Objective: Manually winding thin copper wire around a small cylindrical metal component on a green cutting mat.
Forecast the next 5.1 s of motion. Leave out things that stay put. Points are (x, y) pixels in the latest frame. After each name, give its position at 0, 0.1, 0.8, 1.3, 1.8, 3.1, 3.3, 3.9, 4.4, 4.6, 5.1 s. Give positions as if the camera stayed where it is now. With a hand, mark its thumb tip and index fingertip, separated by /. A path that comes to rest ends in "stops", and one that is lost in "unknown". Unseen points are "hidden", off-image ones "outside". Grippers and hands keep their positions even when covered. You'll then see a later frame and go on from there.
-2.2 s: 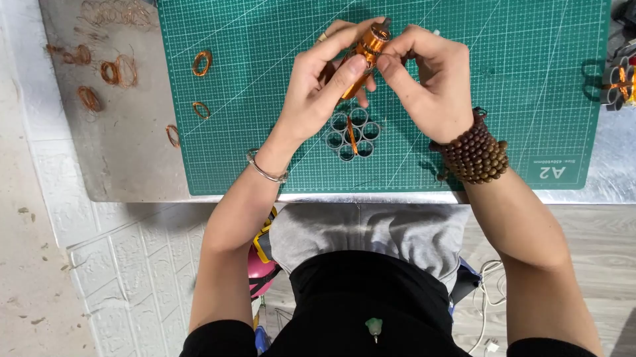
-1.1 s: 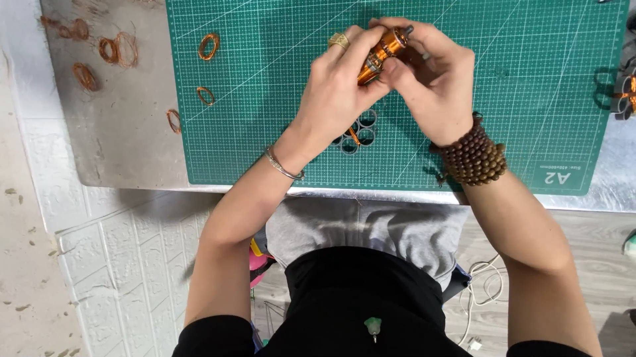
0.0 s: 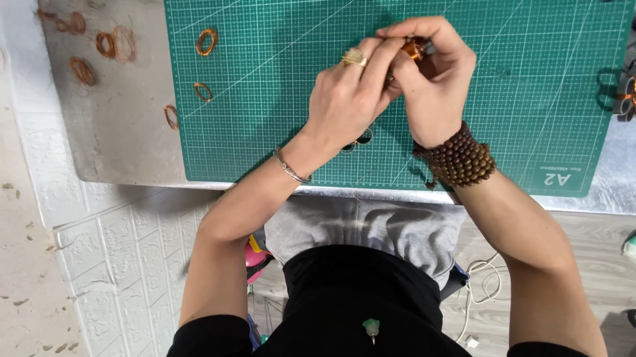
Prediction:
copper-wound cylindrical metal component: (407, 53) (399, 55) (379, 48) (359, 41) (360, 46) (358, 49) (357, 50) (355, 47) (356, 49) (364, 59) (357, 53)
gray ring cluster with copper band: (360, 139) (359, 138) (360, 133) (353, 135) (353, 136) (356, 134) (355, 135) (355, 133) (352, 132) (354, 132) (349, 128)
thin copper wire: hidden hidden (403, 63) (395, 58) (394, 63) (408, 56) (408, 56) (412, 52) (405, 66) (400, 76) (409, 41)
left hand: (408, 68)/(397, 39) (407, 65)/(397, 36) (392, 51)/(399, 8) (377, 46)/outside (383, 49)/(388, 5) (380, 49)/(384, 9) (381, 50)/(385, 9) (377, 49)/(381, 5) (378, 48)/(382, 6) (386, 60)/(391, 19) (380, 55)/(382, 13)
right hand: (398, 50)/(390, 35) (390, 50)/(400, 14) (407, 51)/(419, 9) (413, 48)/(416, 19) (399, 55)/(403, 55) (419, 53)/(421, 47) (417, 60)/(409, 42) (432, 37)/(421, 38) (415, 51)/(416, 35) (410, 43)/(407, 54) (450, 16)/(448, 16)

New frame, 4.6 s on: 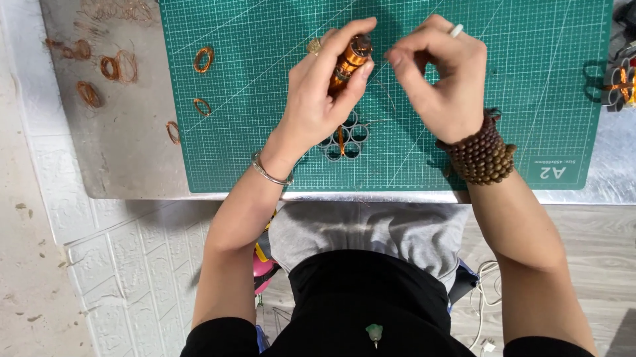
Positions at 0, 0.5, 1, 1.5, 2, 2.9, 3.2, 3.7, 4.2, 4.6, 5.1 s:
copper-wound cylindrical metal component: (348, 65) (341, 61) (315, 43) (321, 50) (320, 49) (319, 50) (321, 51) stops
gray ring cluster with copper band: (343, 136) (339, 132) (335, 129) stops
thin copper wire: (385, 79) (390, 46) (391, 42) (372, 57) (372, 52) (366, 56) (371, 55) (374, 60) (375, 55) (379, 51) (374, 49)
left hand: (368, 65)/(369, 27) (363, 61)/(361, 22) (336, 42)/(333, 2) (344, 47)/(338, 9) (343, 45)/(337, 7) (341, 48)/(332, 8) (343, 48)/(337, 10) (342, 48)/(336, 9) (342, 49)/(338, 12) (340, 48)/(334, 11) (344, 51)/(341, 12)
right hand: (391, 48)/(390, 59) (427, 20)/(425, 20) (411, 28)/(406, 29) (362, 72)/(384, 69) (386, 56)/(387, 66) (375, 65)/(378, 64) (382, 64)/(388, 51) (388, 63)/(394, 64) (395, 65)/(399, 61) (402, 50)/(402, 53) (404, 41)/(399, 46)

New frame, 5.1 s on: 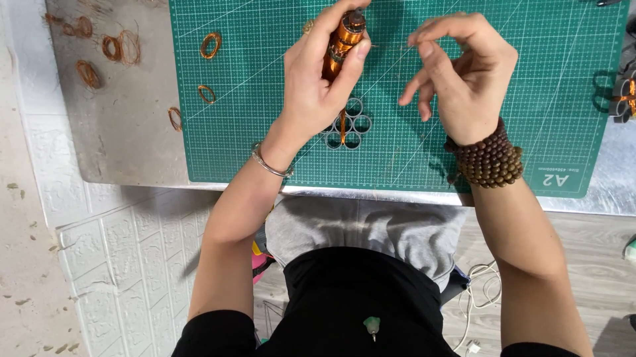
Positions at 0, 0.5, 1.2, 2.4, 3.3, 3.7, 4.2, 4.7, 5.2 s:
copper-wound cylindrical metal component: (342, 46) (340, 44) (345, 47) (344, 44) (342, 37) (344, 40) (337, 34) (337, 36) (344, 37)
thin copper wire: (394, 46) (388, 47) (395, 62) (398, 53) (392, 70) (384, 47) (388, 49) (394, 70) (391, 44)
left hand: (363, 45)/(363, 5) (362, 43)/outside (367, 46)/(367, 7) (365, 43)/(363, 3) (363, 34)/outside (364, 38)/outside (357, 31)/(358, 4) (355, 34)/outside (363, 38)/outside
right hand: (425, 38)/(419, 44) (428, 48)/(424, 57) (439, 28)/(420, 56) (426, 48)/(420, 51) (409, 54)/(408, 68) (416, 64)/(409, 64) (413, 58)/(419, 56) (444, 21)/(423, 23) (416, 50)/(412, 49)

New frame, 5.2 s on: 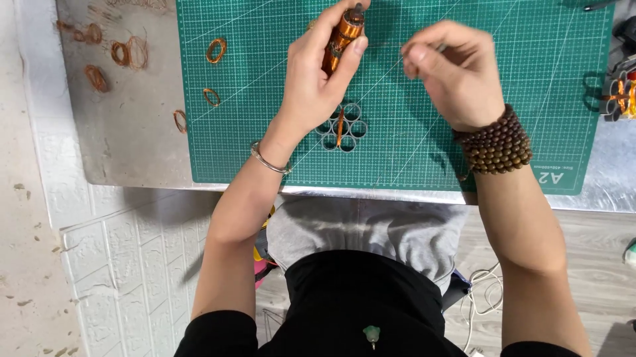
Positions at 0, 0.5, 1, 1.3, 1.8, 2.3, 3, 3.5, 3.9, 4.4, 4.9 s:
copper-wound cylindrical metal component: (343, 40) (322, 28) (359, 53) (368, 54) (371, 68) (359, 64) (367, 61) (364, 57) (372, 56) (369, 47) (361, 48)
gray ring cluster with copper band: (341, 128) (337, 129) (341, 134) (344, 146) (343, 150) (337, 150) (336, 144) (333, 148) (334, 138) (330, 137) (330, 132)
thin copper wire: (388, 47) (387, 41) (383, 56) (387, 67) (387, 70) (386, 66) (387, 64) (397, 58) (395, 56) (394, 52) (394, 51)
left hand: (361, 41)/outside (338, 22)/(346, 6) (378, 51)/(384, 16) (385, 55)/(393, 20) (379, 65)/(402, 26) (377, 55)/(389, 14) (377, 60)/(397, 22) (376, 59)/(389, 13) (366, 44)/(389, 9) (375, 54)/(385, 14) (352, 33)/(378, 10)
right hand: (411, 52)/(407, 51) (422, 42)/(428, 51) (381, 54)/(382, 45) (381, 60)/(391, 71) (394, 66)/(395, 69) (396, 65)/(398, 66) (396, 63)/(398, 65) (410, 52)/(412, 57) stops

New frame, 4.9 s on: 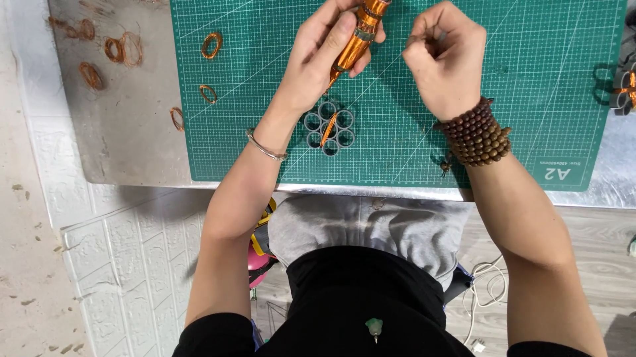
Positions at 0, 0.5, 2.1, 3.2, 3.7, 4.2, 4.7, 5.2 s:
copper-wound cylindrical metal component: (360, 40) (348, 42) (312, 9) (298, 11) (334, 21) (346, 22) (362, 29) (355, 28)
gray ring cluster with copper band: (329, 129) (325, 131) (309, 118) (306, 119) (312, 119) (314, 119) stops
thin copper wire: (396, 42) (399, 40) (445, 114) (448, 114) (420, 156) (413, 159) (419, 150) (416, 147)
left hand: (350, 24)/outside (339, 17)/outside (333, 12)/(344, 0) outside (354, 24)/outside (361, 27)/outside (367, 38)/outside (374, 49)/outside
right hand: (411, 38)/(414, 44) (435, 28)/(437, 36) (461, 19)/outside outside (405, 72)/(383, 4) (363, 35)/(362, 25) (380, 23)/(379, 35) (379, 23)/(379, 32)

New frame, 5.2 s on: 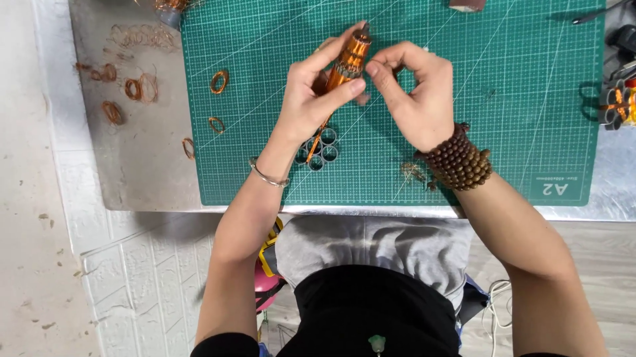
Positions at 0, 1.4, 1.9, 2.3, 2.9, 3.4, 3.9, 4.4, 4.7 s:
gray ring cluster with copper band: (316, 148) (315, 146) (314, 145) (315, 144) (315, 143) (314, 143) (318, 136) (322, 131) (323, 131)
thin copper wire: (410, 172) (398, 163) (399, 160) (400, 158) (396, 147) (397, 148) (395, 149) stops
left hand: (365, 85)/(361, 28) (354, 70)/(357, 39) (355, 73)/(358, 39) (363, 78)/(361, 41) (355, 74)/(349, 24) (358, 77)/(350, 22) (360, 78)/(361, 34) stops

